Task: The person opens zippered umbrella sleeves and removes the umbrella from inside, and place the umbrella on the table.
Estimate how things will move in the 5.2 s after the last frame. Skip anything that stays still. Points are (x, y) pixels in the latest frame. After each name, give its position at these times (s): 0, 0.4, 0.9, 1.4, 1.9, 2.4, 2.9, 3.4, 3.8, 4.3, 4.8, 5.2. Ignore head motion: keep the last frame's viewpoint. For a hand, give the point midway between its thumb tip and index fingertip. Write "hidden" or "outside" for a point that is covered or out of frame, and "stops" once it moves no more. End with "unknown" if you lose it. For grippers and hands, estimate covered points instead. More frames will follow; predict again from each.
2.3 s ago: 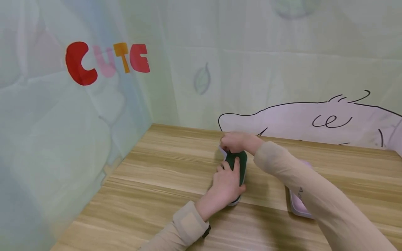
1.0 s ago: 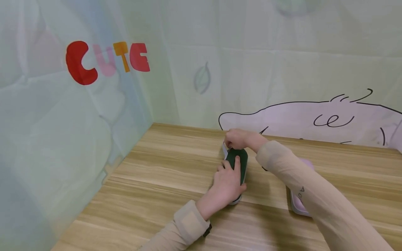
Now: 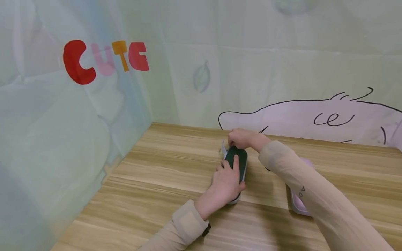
left hand: (233, 168) (231, 166) (230, 165) (228, 165) (228, 165) (226, 165) (227, 165) (226, 164) (227, 163) stops
right hand: (224, 146) (224, 146) (225, 146) (226, 145) (231, 145) (236, 146) (238, 147) (239, 149) (237, 148) (238, 148) stops

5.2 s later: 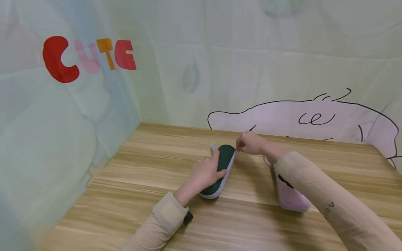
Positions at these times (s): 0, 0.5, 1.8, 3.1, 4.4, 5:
right hand: (230, 149) (231, 151) (230, 154) (227, 160) (227, 164) (227, 167)

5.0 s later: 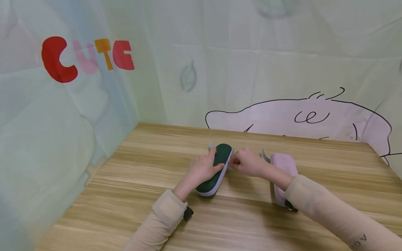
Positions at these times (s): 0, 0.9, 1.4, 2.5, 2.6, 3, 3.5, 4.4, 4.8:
right hand: (223, 165) (222, 167) (223, 169) (223, 173) (222, 173) (223, 174) (222, 179) stops

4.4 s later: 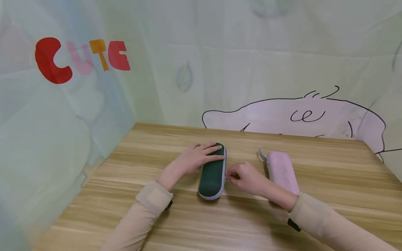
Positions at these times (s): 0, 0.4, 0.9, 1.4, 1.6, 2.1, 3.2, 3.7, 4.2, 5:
left hand: (207, 160) (208, 161) (209, 160) (206, 160) (204, 160) (201, 160) (200, 162) (199, 163) stops
right hand: (219, 177) (219, 179) (222, 178) (222, 180) (223, 181) (225, 181) (228, 180) (230, 180) (232, 182) (234, 183)

